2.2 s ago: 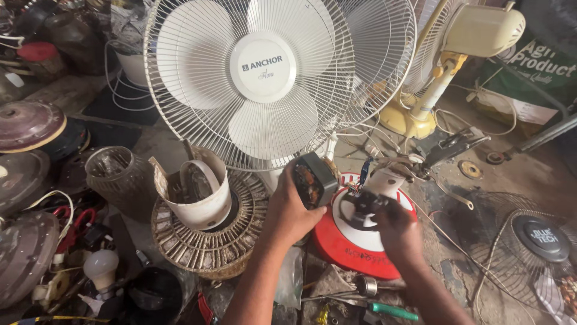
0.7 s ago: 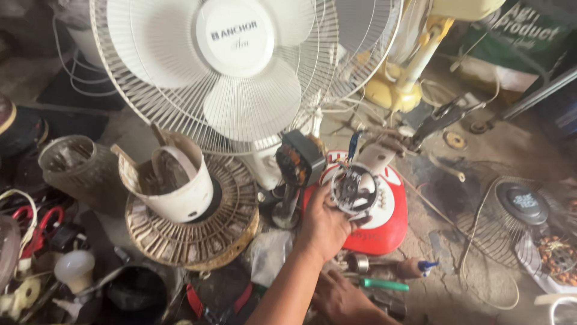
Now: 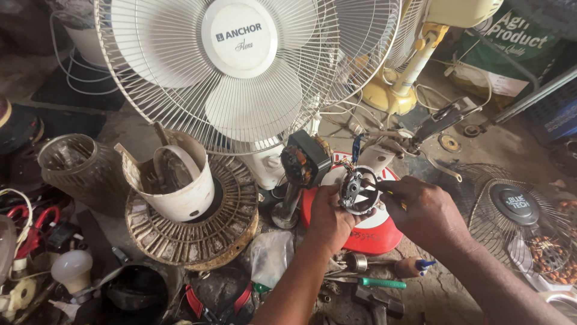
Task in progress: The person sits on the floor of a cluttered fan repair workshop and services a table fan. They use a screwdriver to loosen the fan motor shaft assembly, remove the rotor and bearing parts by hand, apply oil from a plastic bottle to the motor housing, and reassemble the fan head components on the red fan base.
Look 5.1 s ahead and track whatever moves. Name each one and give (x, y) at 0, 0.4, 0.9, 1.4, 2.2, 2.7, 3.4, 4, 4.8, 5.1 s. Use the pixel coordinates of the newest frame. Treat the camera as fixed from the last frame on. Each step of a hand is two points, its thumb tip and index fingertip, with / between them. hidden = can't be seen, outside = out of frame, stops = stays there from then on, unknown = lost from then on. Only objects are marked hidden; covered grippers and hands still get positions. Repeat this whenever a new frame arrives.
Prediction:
small yellow screwdriver: (393, 195) (392, 197) hidden hidden hidden hidden (382, 181) (386, 184) (361, 176) (372, 177)
right hand: (385, 201)/(379, 186) (383, 200)/(378, 187) (392, 201)/(371, 181) (390, 195)/(383, 179) (383, 192)/(379, 179) (381, 186)/(384, 187) (375, 188)/(377, 178) (381, 194)/(381, 178) (358, 184)/(366, 176) (364, 184)/(372, 177)

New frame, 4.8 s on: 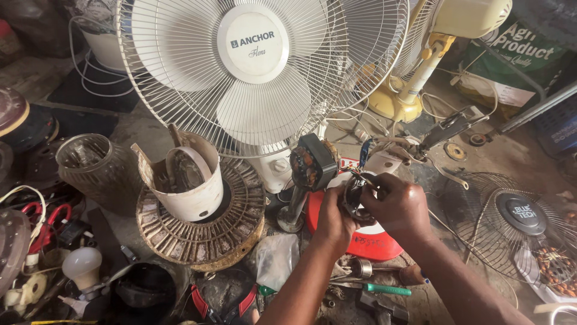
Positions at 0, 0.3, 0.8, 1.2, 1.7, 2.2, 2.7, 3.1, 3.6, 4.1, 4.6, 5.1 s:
round metal motor end housing: (360, 199) (363, 196) (364, 198) (361, 197) (344, 188) (347, 183) stops
small yellow screwdriver: (368, 181) (378, 183) (384, 192) (445, 198) (444, 246) (435, 301) outside outside (514, 291) (501, 293) (491, 292) (473, 283)
black bearing retainer plate: hidden hidden (391, 200) (398, 200) (397, 239) hidden hidden hidden (464, 273) (455, 277) (444, 282) (427, 281)
tan felt ring washer: hidden hidden hidden hidden hidden (388, 257) (335, 310) outside (468, 271) (457, 276) (447, 282) (428, 283)
left hand: (339, 185)/(363, 183) (339, 189)/(364, 185) (341, 195)/(360, 191) (338, 194)/(359, 188) (328, 201)/(350, 204) (382, 243)/(395, 244) (334, 305)/(347, 306) outside (330, 281)/(332, 283) (371, 241)/(365, 237) (376, 235)/(369, 220) (328, 305)/(342, 295)
right hand: (365, 190)/(373, 182) (371, 190)/(379, 183) (378, 196)/(387, 193) (417, 204)/(415, 210) (415, 245)/(412, 245) (412, 287)/(416, 280) outside outside (479, 274)/(474, 274) (468, 283)/(463, 285) (458, 288)/(452, 290) (438, 287)/(432, 285)

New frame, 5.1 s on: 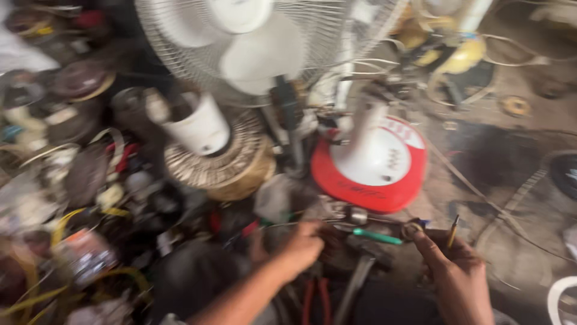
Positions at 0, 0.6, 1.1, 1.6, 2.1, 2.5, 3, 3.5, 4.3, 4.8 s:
small yellow screwdriver: (453, 232) hidden hidden hidden (320, 259) stops
black bearing retainer plate: (412, 230) (282, 212) hidden hidden hidden hidden hidden (264, 199) hidden hidden
tan felt ring washer: (412, 232) (284, 211) hidden hidden hidden hidden hidden hidden hidden hidden
clear plastic bag of bushings: (273, 199) (273, 199) (273, 199) (273, 199) (273, 199) (273, 199) (283, 186) (267, 192) (271, 187) (265, 193)
left hand: (320, 243)/(335, 237) (275, 198)/(286, 204) (302, 206)/(300, 202) (292, 196)/(294, 194) (289, 192)/(290, 190) (288, 190)/(287, 188) (293, 195)/(285, 185) (254, 204)/(269, 183) (256, 205)/(253, 186) (243, 205)/(246, 186)
right hand: (420, 235)/(418, 235) (376, 245)/(379, 229) (334, 253)/(330, 237) (313, 264)/(308, 250) (333, 249)/(337, 244) (356, 216)/(341, 210) (353, 216)/(336, 204) (302, 225)/(293, 213) (278, 207)/(282, 207) (279, 208)/(283, 206)

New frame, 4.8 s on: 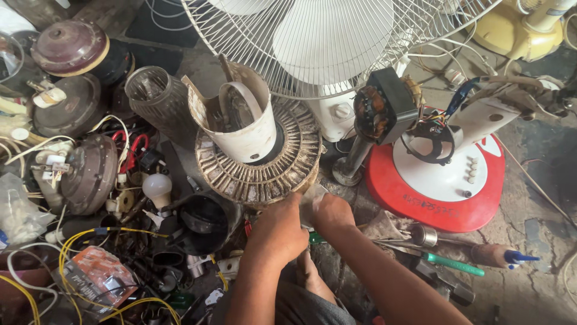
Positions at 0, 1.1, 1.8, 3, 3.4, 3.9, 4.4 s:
clear plastic bag of bushings: (311, 203) (326, 208) (325, 206) (319, 206) stops
small metal bushing: hidden (372, 220) (367, 214) hidden (536, 262) (538, 259) hidden
left hand: (298, 227)/(297, 200) (311, 222)/(309, 205) (311, 212)/(307, 200) (403, 248)/(399, 235) (431, 243)/(427, 234) (426, 229)/(425, 223) (412, 226)/(412, 225)
right hand: (317, 213)/(319, 210) (388, 204)/(373, 217) (374, 210)/(362, 199) (455, 252)/(448, 242) (570, 264)/(561, 259) (557, 262)/(555, 243) (538, 250)/(523, 243)

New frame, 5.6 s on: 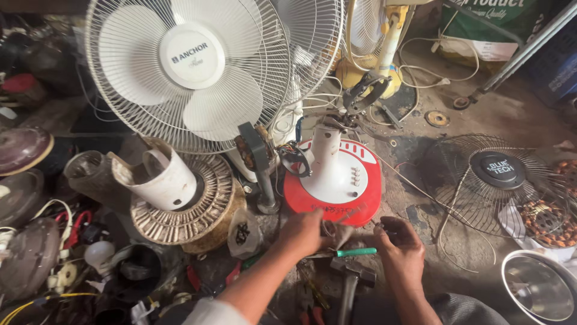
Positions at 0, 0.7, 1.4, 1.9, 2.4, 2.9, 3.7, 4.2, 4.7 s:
round metal motor end housing: (294, 160) (294, 160) (294, 160) (294, 160) (294, 160) (294, 160) (311, 166) (294, 168) (299, 168)
metal rotor with shaft: (330, 230) (283, 235) (304, 242) (305, 244) (287, 224) (313, 236) (306, 241) (306, 241) hidden
small metal bushing: (380, 227) (342, 241) hidden hidden hidden hidden hidden hidden hidden
left hand: (340, 234)/(319, 222) (294, 242)/(290, 223) (312, 257)/(302, 229) (311, 258)/(307, 232) (299, 224)/(294, 222) (321, 242)/(302, 231) (304, 173)/(314, 177) (296, 167)/(309, 181) (309, 176)/(301, 155)
right hand: (379, 228)/(383, 219) (345, 254)/(346, 237) (337, 240)/(329, 259) (338, 241)/(330, 258) (359, 250)/(362, 244) (314, 176)/(333, 163) (327, 162)/(321, 148) (313, 173)/(312, 165) (320, 173)/(317, 170)

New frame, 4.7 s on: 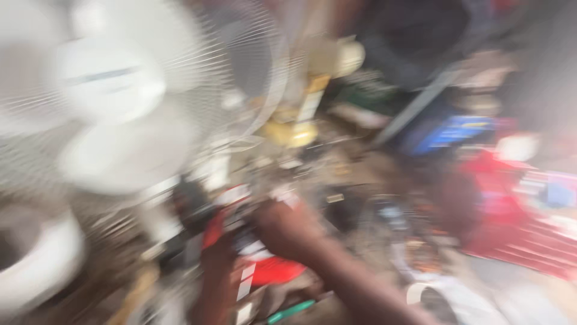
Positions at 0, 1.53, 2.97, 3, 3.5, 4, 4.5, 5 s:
plastic oil bottle with blue nozzle: (321, 288) (321, 288) (321, 288) (321, 288) (332, 281) (315, 282) (279, 285) (282, 291)
left hand: (241, 230)/(230, 206) (228, 231)/(224, 210) (226, 221)/(215, 207) (226, 220)/(215, 207) (223, 218)/(219, 205) (215, 221)/(217, 205) (211, 224)/(236, 227) (212, 225)/(239, 231)
right hand: (260, 229)/(255, 225) (289, 269)/(283, 266) (309, 264)/(311, 264) (312, 263)/(315, 263) (311, 262)/(319, 261) (311, 300)/(322, 268) (280, 297)/(290, 258) (283, 302)/(291, 262)

